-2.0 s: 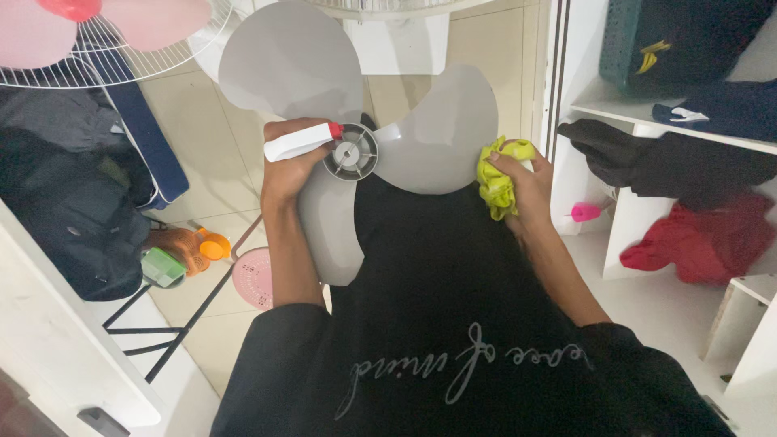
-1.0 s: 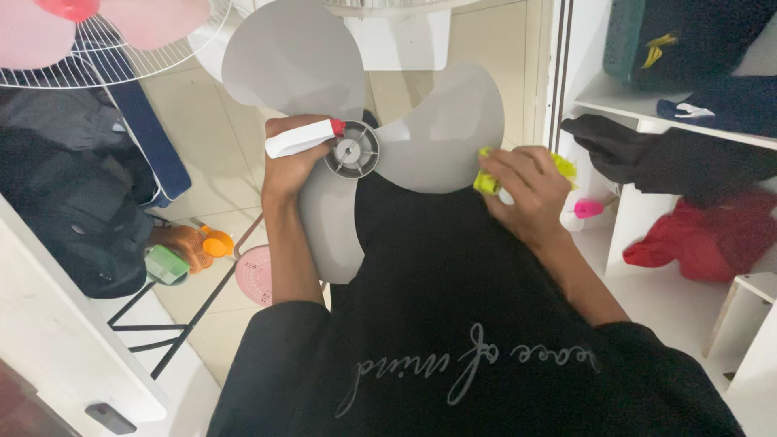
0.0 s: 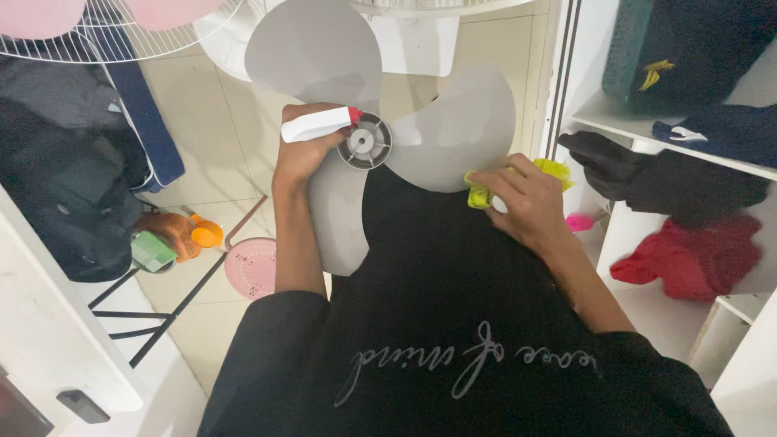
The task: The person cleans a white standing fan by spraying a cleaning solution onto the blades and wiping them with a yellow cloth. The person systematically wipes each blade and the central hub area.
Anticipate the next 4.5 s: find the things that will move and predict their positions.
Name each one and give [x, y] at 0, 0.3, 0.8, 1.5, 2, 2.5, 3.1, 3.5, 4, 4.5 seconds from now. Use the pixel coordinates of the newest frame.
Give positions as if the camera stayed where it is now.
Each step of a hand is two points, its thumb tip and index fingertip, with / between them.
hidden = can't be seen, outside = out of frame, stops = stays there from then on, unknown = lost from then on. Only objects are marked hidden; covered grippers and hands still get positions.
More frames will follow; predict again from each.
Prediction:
grey three-blade fan propeller: [364, 141] [365, 142] [362, 141] [355, 140] [359, 136] [362, 135] [344, 121] [352, 126] stops
spray bottle with white and red head: [319, 126] [322, 128] [320, 127] [317, 123] [323, 115] [327, 110] [306, 100] [314, 107] [319, 105] [325, 105]
yellow cloth bunched with a white cap: [498, 191] [492, 192] [491, 182] [494, 171] [480, 181] [467, 172] [446, 160] [446, 156] [442, 160] [430, 163]
left hand: [347, 135]/[352, 115] [344, 137]/[353, 116] [346, 136]/[352, 117] [340, 134]/[346, 111] [341, 128]/[327, 94] [348, 127]/[350, 107] [328, 117]/[338, 85] [334, 123]/[344, 95] [341, 120]/[334, 90] [345, 121]/[344, 101]
right hand: [484, 198]/[471, 177] [483, 201]/[464, 180] [483, 194]/[465, 172] [487, 176]/[483, 158] [482, 196]/[465, 179] [465, 183]/[449, 175] [447, 171]/[432, 159] [445, 164]/[434, 155] [445, 171]/[429, 160] [437, 170]/[420, 163]

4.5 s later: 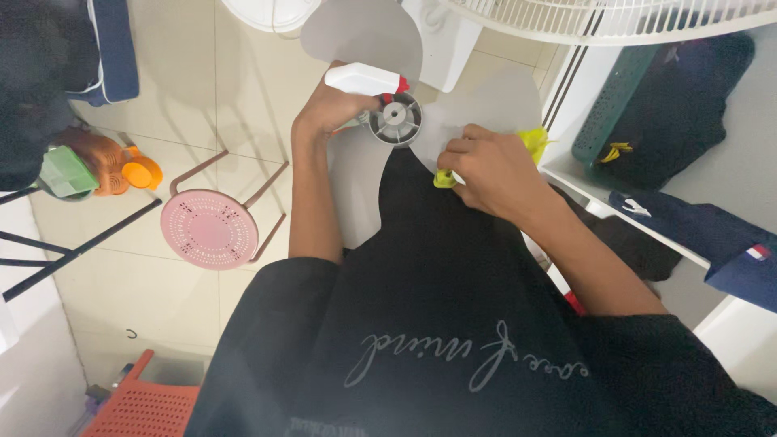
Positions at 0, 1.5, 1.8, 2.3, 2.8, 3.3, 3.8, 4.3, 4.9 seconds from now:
spray bottle with white and red head: [363, 86] [369, 87] [370, 88] [373, 88] [378, 86] [377, 84] [380, 85] stops
yellow cloth bunched with a white cap: [459, 174] [443, 169] [439, 166] [431, 160] [425, 161] [432, 152] [451, 127] [454, 144] [455, 143]
left hand: [379, 109]/[382, 89] [381, 110]/[386, 92] [381, 110]/[386, 89] [385, 110]/[391, 89] [389, 106]/[383, 80] [389, 109]/[392, 87] [391, 111]/[394, 91] [393, 108]/[379, 73] [397, 112]/[387, 80]
right hand: [462, 182]/[449, 171] [440, 181]/[429, 170] [439, 180]/[427, 167] [421, 167]/[411, 160] [413, 166]/[406, 163] [422, 154]/[411, 151] [448, 136]/[435, 117] [450, 154]/[439, 138] [451, 150]/[444, 138]

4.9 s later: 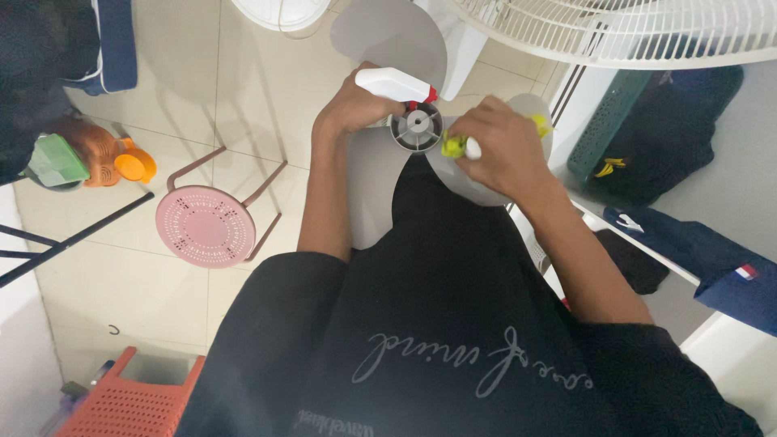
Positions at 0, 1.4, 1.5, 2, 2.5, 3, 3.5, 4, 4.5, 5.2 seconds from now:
yellow cloth bunched with a white cap: [464, 146] [468, 144] [477, 124] [477, 138] [474, 125] [500, 122] [480, 141] [514, 123] [508, 134] [527, 123]
left hand: [405, 113]/[396, 82] [403, 110]/[409, 84] [403, 111]/[411, 85] stops
right hand: [459, 153]/[453, 140] [461, 154]/[459, 138] [471, 131]/[470, 113] [472, 142]/[468, 129] [469, 134]/[466, 120] [487, 118]/[493, 101] [475, 151]/[472, 131] [501, 115]/[512, 100] [496, 136]/[504, 115] [516, 116]/[528, 99]

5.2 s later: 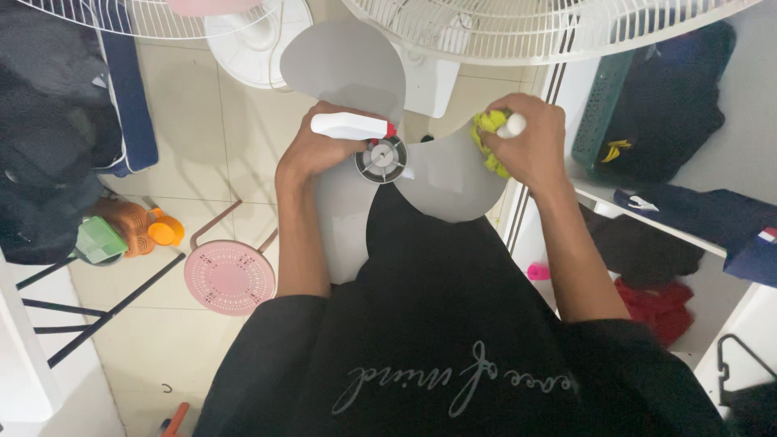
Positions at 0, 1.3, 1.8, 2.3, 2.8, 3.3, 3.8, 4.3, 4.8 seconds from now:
yellow cloth bunched with a white cap: [494, 135] [494, 173] [480, 190] [496, 193] [476, 214] [493, 197] [509, 186] [541, 150] [531, 161]
right hand: [483, 130]/[491, 112] [487, 176]/[487, 158] [480, 199]/[476, 181] [489, 193]/[491, 180] [480, 223]/[466, 212] [501, 203]/[483, 192] [499, 190]/[500, 176] [532, 142]/[542, 128] [516, 158]/[523, 140]

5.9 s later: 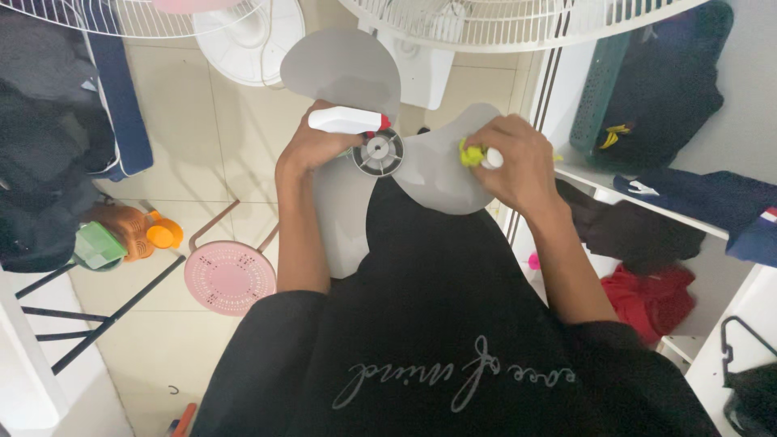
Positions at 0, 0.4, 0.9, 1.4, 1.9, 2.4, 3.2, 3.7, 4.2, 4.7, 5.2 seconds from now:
yellow cloth bunched with a white cap: [477, 155] [492, 138] [487, 138] [499, 130] [497, 120] [494, 128] [496, 178] [495, 182] [511, 141] [511, 128] [502, 174]
right hand: [475, 159]/[470, 144] [483, 138]/[489, 121] [483, 141]/[484, 120] [491, 131]/[496, 112] [484, 116]/[494, 95] [487, 133]/[490, 109] [490, 181]/[488, 166] [496, 186]/[490, 172] [502, 136]/[512, 121] [501, 125]/[512, 107] [496, 176]/[496, 162]

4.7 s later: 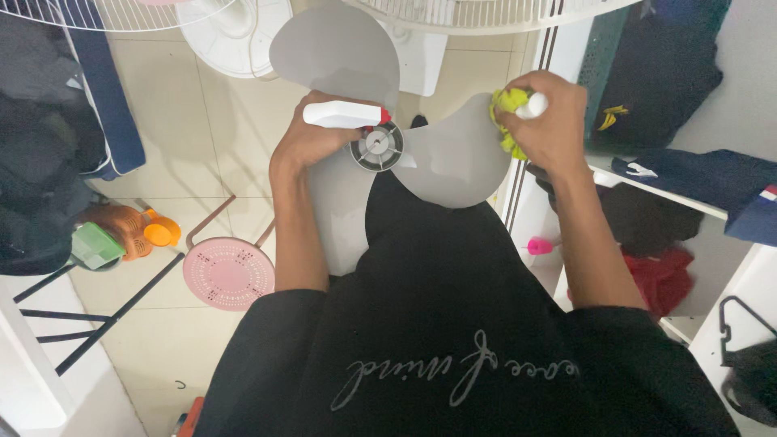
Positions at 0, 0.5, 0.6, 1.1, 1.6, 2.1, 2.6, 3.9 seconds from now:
grey three-blade fan propeller: [378, 144] [376, 144] [373, 143] [373, 143] [374, 144] [377, 146] [381, 147] [395, 146]
yellow cloth bunched with a white cap: [512, 114] [504, 162] [514, 152] [503, 183] [510, 158] [527, 143] [530, 111] [529, 103]
left hand: [362, 131]/[375, 109] [362, 133]/[372, 108] [360, 132]/[373, 111] [357, 135]/[372, 107] [359, 136]/[375, 109] [360, 139]/[377, 113] [355, 142]/[381, 112] [369, 137]/[395, 114]
right hand: [502, 112]/[513, 92] [497, 164]/[497, 150] [503, 149]/[509, 137] [501, 184]/[496, 171] [501, 160]/[511, 145] [506, 145]/[508, 106] [517, 118]/[506, 98] [507, 115]/[491, 94]

